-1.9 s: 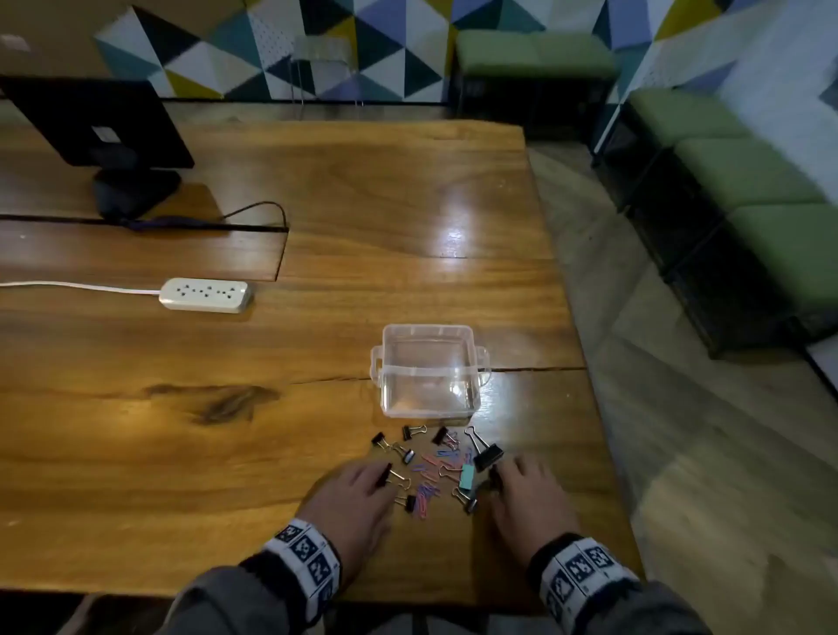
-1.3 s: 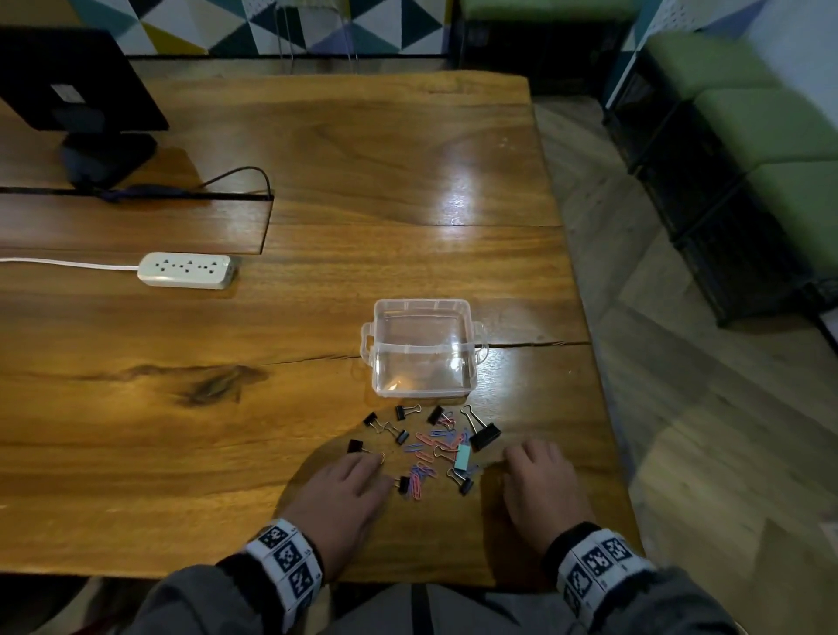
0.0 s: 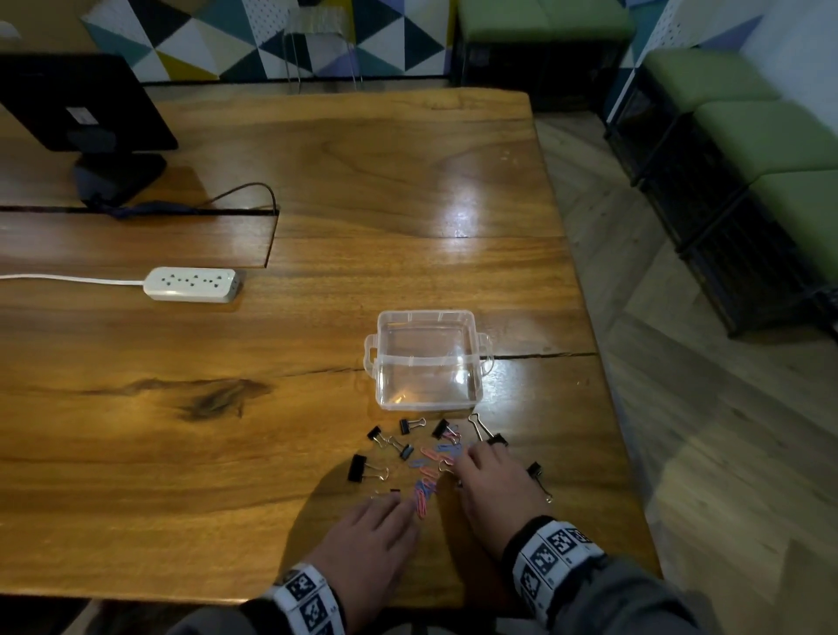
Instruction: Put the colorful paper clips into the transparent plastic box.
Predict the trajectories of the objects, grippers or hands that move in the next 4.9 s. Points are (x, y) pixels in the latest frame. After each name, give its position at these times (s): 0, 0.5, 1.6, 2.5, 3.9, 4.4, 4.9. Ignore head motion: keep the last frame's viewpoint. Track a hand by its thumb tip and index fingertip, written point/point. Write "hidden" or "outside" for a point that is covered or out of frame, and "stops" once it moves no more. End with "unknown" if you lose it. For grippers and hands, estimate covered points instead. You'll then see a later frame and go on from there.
teal binder clip: (493, 459) (519, 446) stops
small black binder clip: (393, 492) hidden hidden hidden (368, 493) hidden hidden
left hand: (403, 578)/(407, 543) (394, 576)/(395, 535) (436, 449)/(451, 424) (408, 422)/(414, 381) (425, 538)/(431, 490) (423, 484)/(438, 465) (424, 492)/(435, 473)
right hand: (466, 498)/(457, 471) (518, 457)/(516, 449) (469, 491)/(457, 461) (476, 546)/(465, 502) (468, 526)/(449, 495) (444, 485)/(434, 466) (448, 472)/(443, 475)

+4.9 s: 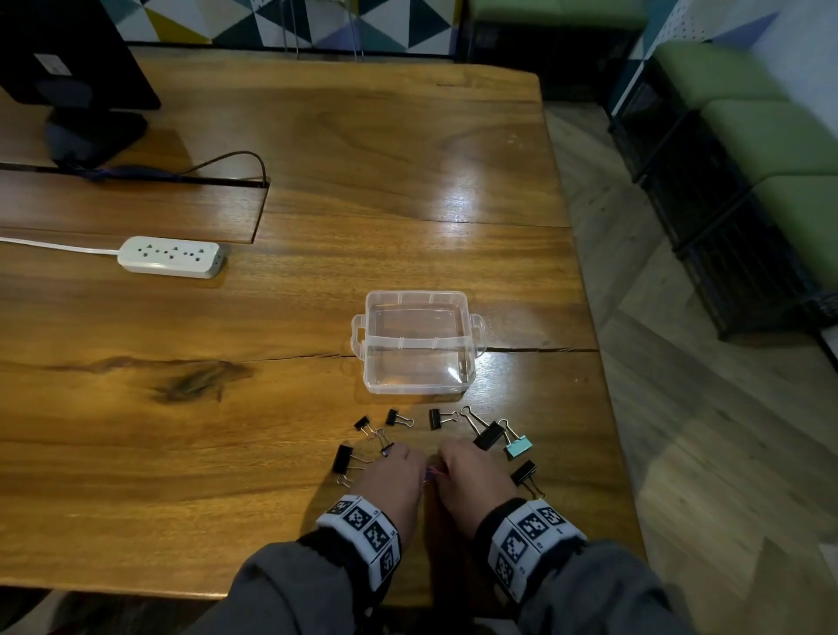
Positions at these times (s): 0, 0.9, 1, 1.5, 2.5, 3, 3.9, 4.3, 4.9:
colorful paper clips: (431, 473) (417, 369) stops
left hand: (413, 487)/(425, 468) (409, 486)/(416, 457) (405, 511)/(423, 468) (398, 507)/(417, 481) (426, 508)/(404, 478) (403, 485)/(415, 469) (426, 472)/(421, 476) (423, 475)/(437, 473) (410, 354)/(427, 347)
right hand: (438, 468)/(433, 471) (458, 464)/(453, 453) (452, 490)/(443, 462) (438, 476)/(431, 460) (442, 482)/(442, 463) (430, 463)/(426, 460) (446, 471)/(450, 468) (443, 477)/(433, 469) (422, 513)/(423, 487)

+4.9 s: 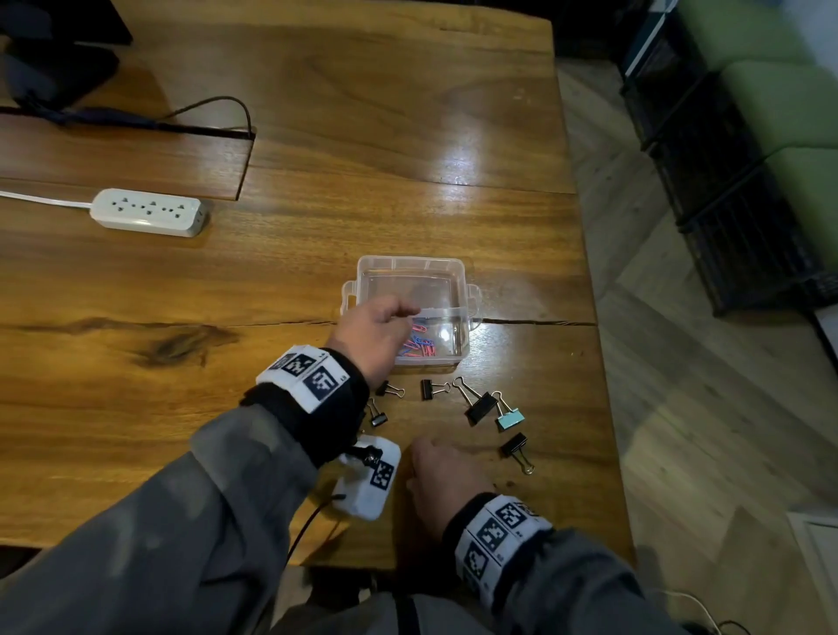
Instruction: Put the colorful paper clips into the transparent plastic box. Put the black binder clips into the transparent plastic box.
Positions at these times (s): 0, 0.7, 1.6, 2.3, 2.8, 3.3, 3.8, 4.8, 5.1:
small black binder clip: hidden hidden (484, 489) (484, 489) (484, 489) (484, 489) (484, 489) (471, 474) (547, 477)
left hand: (402, 324)/(420, 316) (339, 462)/(345, 444) (357, 462)/(359, 435) (308, 424)/(313, 425) (336, 410)/(333, 401) (345, 431)/(338, 418) (360, 467)/(354, 451) (368, 464)/(371, 451) (378, 465)/(371, 452)
right hand: (410, 482)/(413, 457) (433, 321)/(430, 304) (436, 293)/(425, 290) (393, 296)/(396, 299) (411, 299)/(404, 294) (411, 292)/(411, 294) (463, 454)/(463, 431) (467, 480)/(466, 471) (537, 445)/(539, 441)

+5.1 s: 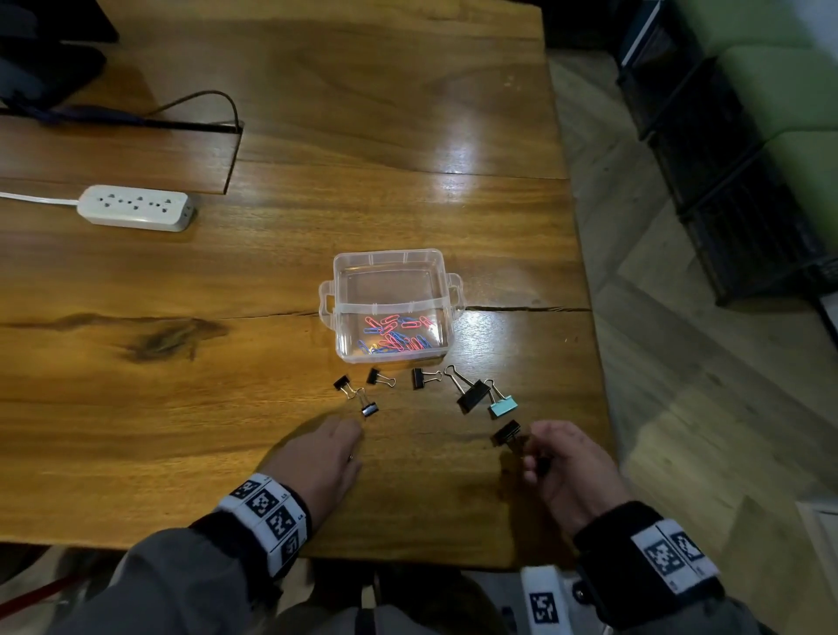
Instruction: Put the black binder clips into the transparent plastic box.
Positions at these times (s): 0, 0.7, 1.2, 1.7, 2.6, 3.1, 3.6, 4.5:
teal binder clip: (501, 405) (501, 405) (498, 404) (471, 362) (419, 281) (390, 270) stops
medium black binder clip: (505, 433) (549, 441) hidden hidden (442, 270) hidden hidden hidden
small black binder clip: (368, 408) (352, 396) hidden hidden hidden hidden hidden hidden
left hand: (368, 455)/(361, 442) (375, 400)/(361, 395) (391, 413)/(380, 405) (381, 422)/(380, 418) (343, 243)/(342, 248) (362, 387)/(348, 365) (350, 388)/(355, 386) (382, 386)/(374, 378)
right hand: (530, 431)/(531, 427) (545, 414)/(534, 407) (479, 406)/(502, 399) (496, 415)/(503, 410) (417, 280)/(420, 277) (451, 297)/(451, 288) (446, 412)/(458, 388) (409, 392)/(418, 384)

